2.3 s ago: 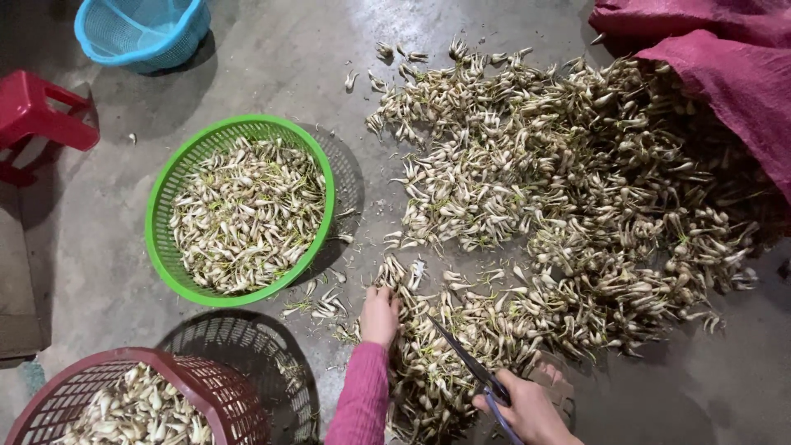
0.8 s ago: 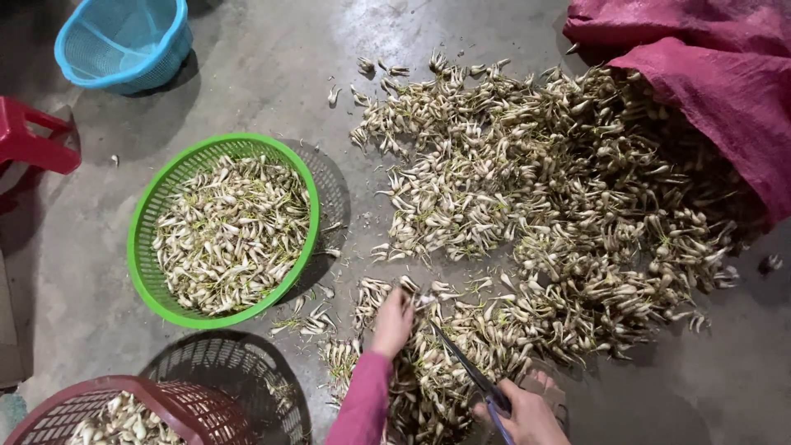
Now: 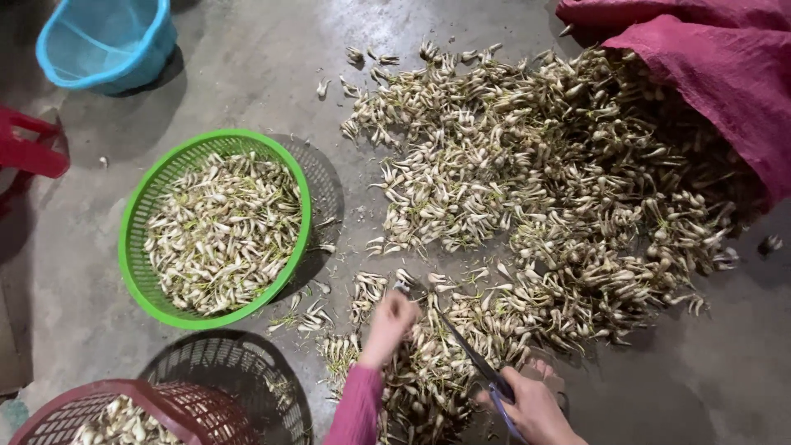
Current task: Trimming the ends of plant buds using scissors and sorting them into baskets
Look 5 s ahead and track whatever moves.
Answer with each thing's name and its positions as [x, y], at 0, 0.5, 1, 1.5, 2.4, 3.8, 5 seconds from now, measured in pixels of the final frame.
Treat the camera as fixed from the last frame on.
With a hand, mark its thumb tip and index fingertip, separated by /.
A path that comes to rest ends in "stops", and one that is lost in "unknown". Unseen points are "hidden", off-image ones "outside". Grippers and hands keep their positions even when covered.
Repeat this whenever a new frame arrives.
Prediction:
purple-handled scissors: [488, 373] [499, 371] [492, 379] [514, 363] [501, 367] [486, 379] [479, 389]
left hand: [409, 305]/[410, 310] [403, 291]/[405, 284] [444, 351]/[448, 345] [439, 298]/[443, 290] [372, 286]/[378, 282] [375, 354]/[375, 344] [315, 413]/[318, 383]
right hand: [476, 394]/[506, 398] [486, 381]/[505, 396] [481, 394]/[506, 398] [506, 381]/[528, 387] [491, 385]/[516, 394] [484, 399]/[505, 394] [473, 406]/[494, 401]

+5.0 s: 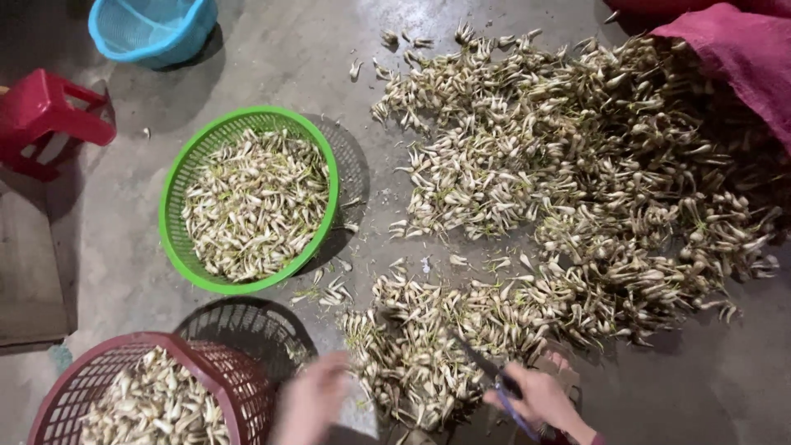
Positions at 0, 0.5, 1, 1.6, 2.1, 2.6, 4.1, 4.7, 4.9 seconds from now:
purple-handled scissors: [494, 376] [496, 369] [494, 370] [488, 378] [508, 358] [511, 362] [497, 388] [503, 376] [515, 367]
small white plant bud: hidden hidden [382, 289] [428, 348] hidden hidden hidden hidden hidden
left hand: [335, 382]/[339, 354] [354, 346]/[362, 334] [392, 311]/[393, 309] [434, 355]/[438, 349] [271, 393]/[274, 398] [410, 353]/[420, 337] [420, 351]/[421, 335] [430, 333]/[436, 329] [432, 310]/[433, 307]
right hand: [488, 392]/[509, 389] [491, 392]/[515, 387] [492, 391]/[516, 387] [484, 398]/[508, 390] [502, 379]/[523, 376] [516, 385]/[529, 375] [493, 410]/[510, 397] [497, 397]/[519, 398] [508, 391]/[531, 389]

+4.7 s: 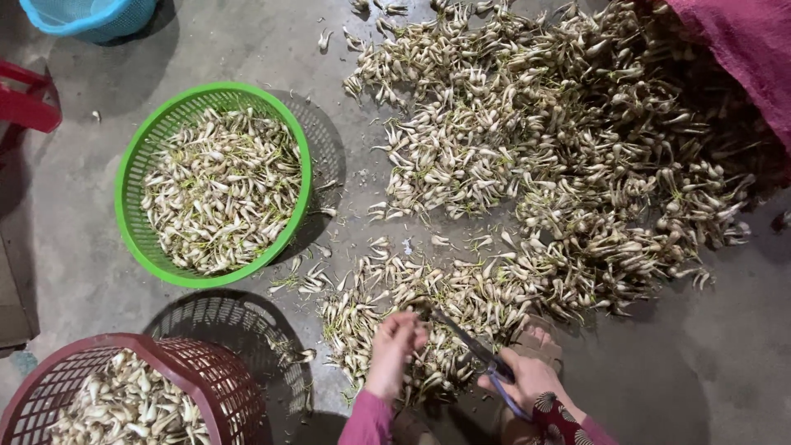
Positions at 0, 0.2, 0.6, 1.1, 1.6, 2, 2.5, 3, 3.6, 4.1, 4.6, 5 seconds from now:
purple-handled scissors: [486, 357] [497, 348] [504, 345] [497, 348] [500, 348] [495, 355] [485, 357] [490, 356] [482, 360] [470, 371] [472, 368] [482, 365]
small white plant bud: hidden hidden hidden hidden [442, 298] [429, 322] [427, 351] hidden hidden hidden hidden hidden
small white plant bud: hidden hidden hidden hidden hidden hidden hidden hidden [379, 316] [391, 340] [415, 365] hidden
left hand: [411, 320]/[417, 316] [412, 296]/[413, 293] [400, 312]/[408, 302] [450, 338]/[437, 322] [446, 308]/[450, 305] [433, 331]/[439, 323] [433, 356]/[444, 353] [307, 416]/[318, 392] [373, 349]/[383, 329] [392, 351]/[394, 340] [415, 375]/[418, 369] [379, 355]/[386, 346]
right hand: [480, 379]/[501, 377] [491, 372]/[513, 368] [504, 374]/[521, 367] [498, 375]/[522, 369] [496, 373]/[524, 371] [492, 379]/[517, 375] [481, 381]/[505, 375] [488, 381]/[511, 377] [478, 384]/[503, 382] [470, 397]/[496, 383] [470, 397]/[487, 389] [478, 389]/[503, 381]

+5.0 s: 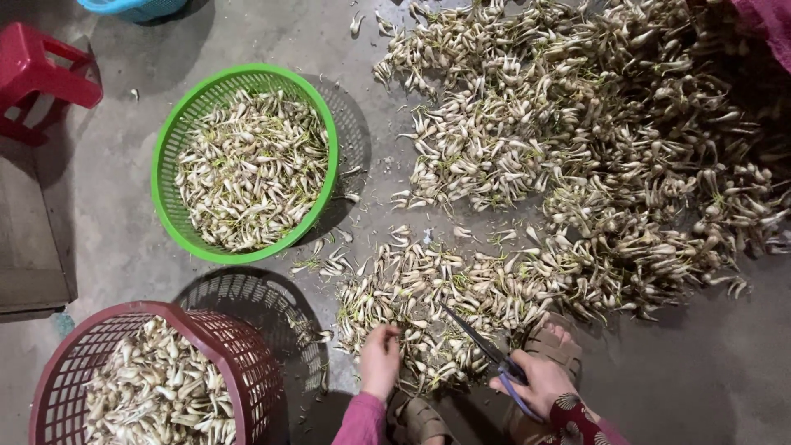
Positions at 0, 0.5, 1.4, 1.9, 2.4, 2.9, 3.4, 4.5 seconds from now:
small white plant bud: hidden hidden hidden hidden [414, 295] [432, 310] [434, 322] hidden
left hand: [394, 341]/[401, 333] [417, 326]/[418, 320] [414, 297]/[412, 306] [415, 305]/[413, 305] [412, 312]/[417, 301] [428, 319]/[436, 310] [440, 332]/[442, 329] [380, 313]/[379, 303]
right hand: [491, 382]/[517, 376] [494, 381]/[521, 380] [496, 380]/[525, 378] [497, 379]/[519, 376] [496, 380]/[521, 377] [491, 382]/[516, 378] [489, 382]/[517, 378] [487, 381]/[501, 376]

